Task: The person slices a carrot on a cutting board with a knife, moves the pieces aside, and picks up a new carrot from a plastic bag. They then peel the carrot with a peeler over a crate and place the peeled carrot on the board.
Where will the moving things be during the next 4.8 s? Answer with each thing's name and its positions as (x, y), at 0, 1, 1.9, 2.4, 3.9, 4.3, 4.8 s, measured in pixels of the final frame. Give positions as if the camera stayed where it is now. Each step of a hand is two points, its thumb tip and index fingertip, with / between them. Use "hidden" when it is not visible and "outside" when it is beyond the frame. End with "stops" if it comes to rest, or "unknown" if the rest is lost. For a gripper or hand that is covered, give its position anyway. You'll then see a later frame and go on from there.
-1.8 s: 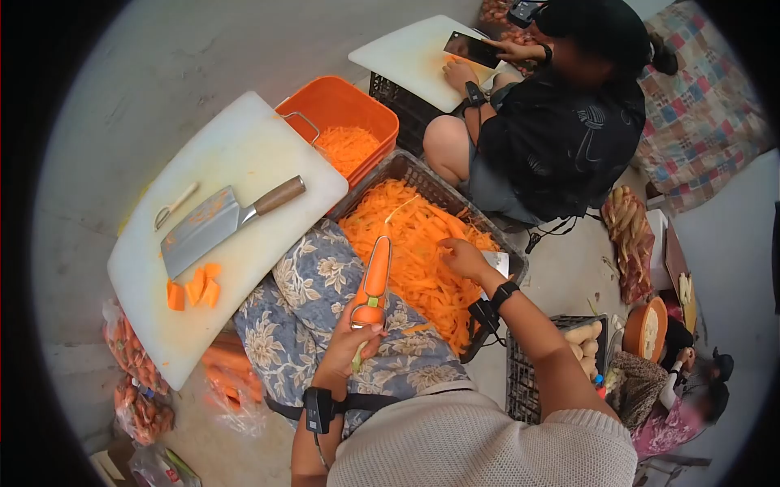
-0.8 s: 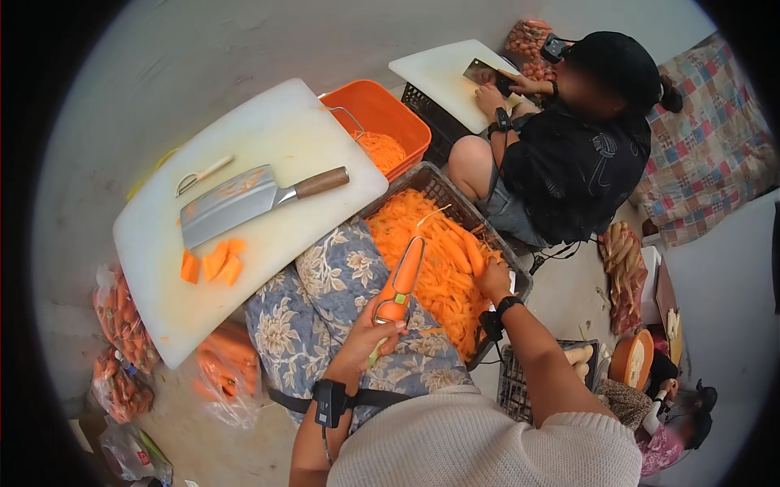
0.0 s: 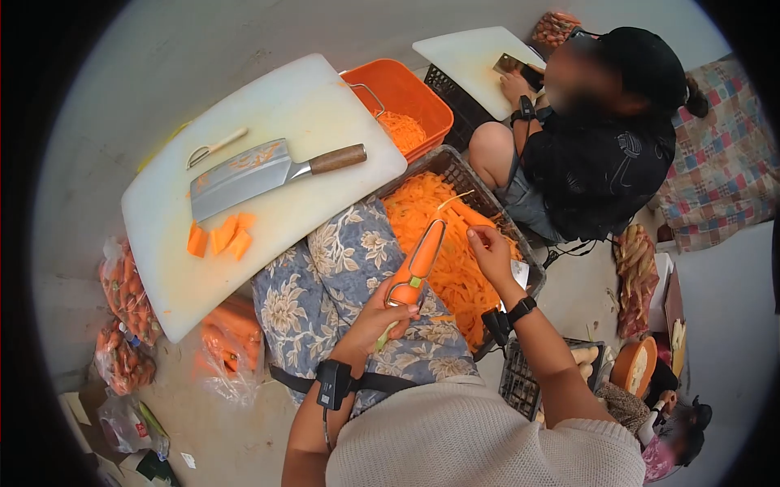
metal loop peeler: (418, 265) (420, 262) (412, 260) (413, 250) (413, 231) (414, 223) (418, 216)
right hand: (468, 234)/(471, 234) (410, 263)/(427, 261) (391, 251)/(412, 223) (393, 241)/(412, 216) (394, 227)/(410, 215) (396, 215)/(413, 217) (400, 211)/(416, 212)

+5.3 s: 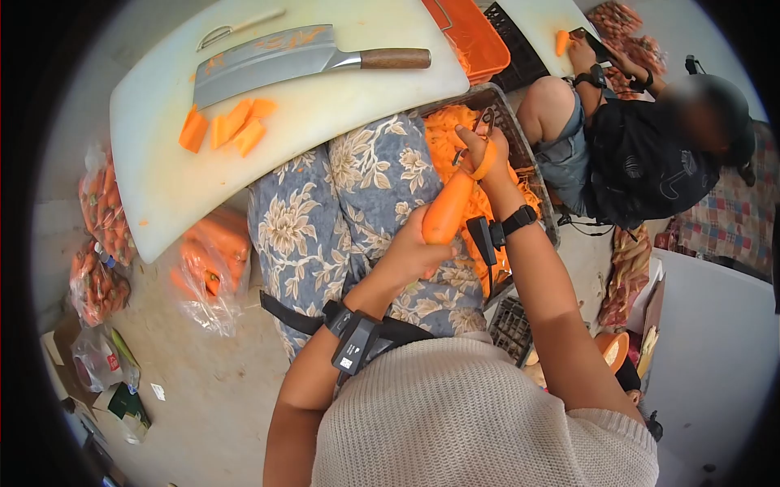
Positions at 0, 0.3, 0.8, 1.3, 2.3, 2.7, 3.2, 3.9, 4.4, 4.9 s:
large whole carrot: (450, 205) (451, 204) (454, 200) (441, 193) (431, 184) (428, 182) (430, 201) (431, 196) (438, 194) (445, 193)
metal loop peeler: (475, 135) (477, 133) (479, 138) (483, 175) (454, 181) (444, 169) (455, 138) (463, 124) (466, 123) (469, 135)
left hand: (456, 251)/(444, 206) (455, 254)/(444, 208) (450, 262)/(439, 211) (438, 255)/(426, 210) (434, 243)/(433, 207) (432, 238)/(430, 206) (433, 246)/(427, 207) (432, 248)/(426, 206) (434, 251)/(429, 208) (437, 254)/(432, 211)
right hand: (458, 125)/(474, 132) (461, 121)/(474, 130) (462, 139)/(467, 143) (470, 171)/(479, 171) (430, 173)/(462, 153) (419, 163)/(451, 136) (436, 133)/(460, 119) (442, 116)/(460, 120) (449, 111)/(461, 121) (460, 114)/(465, 121)

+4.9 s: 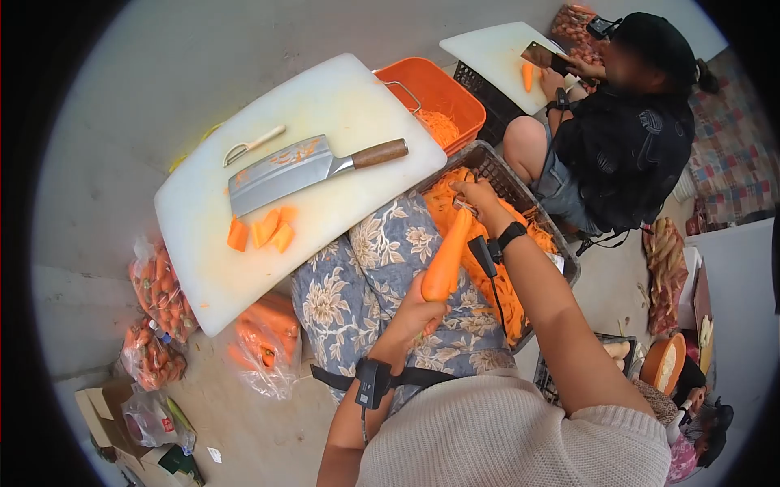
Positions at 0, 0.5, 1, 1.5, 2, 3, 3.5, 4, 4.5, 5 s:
metal loop peeler: (464, 197) (476, 191) (515, 208) (471, 248) (448, 246) (448, 230) (459, 213) (468, 196) stops
right hand: (452, 181)/(458, 185) (471, 182)/(474, 188) (501, 213)/(517, 212) (452, 244)/(476, 224) (431, 241)/(452, 217) (430, 224)/(448, 204) (443, 203)/(458, 194) (450, 190)/(464, 190) (451, 187)/(460, 192) (451, 185)/(455, 187)

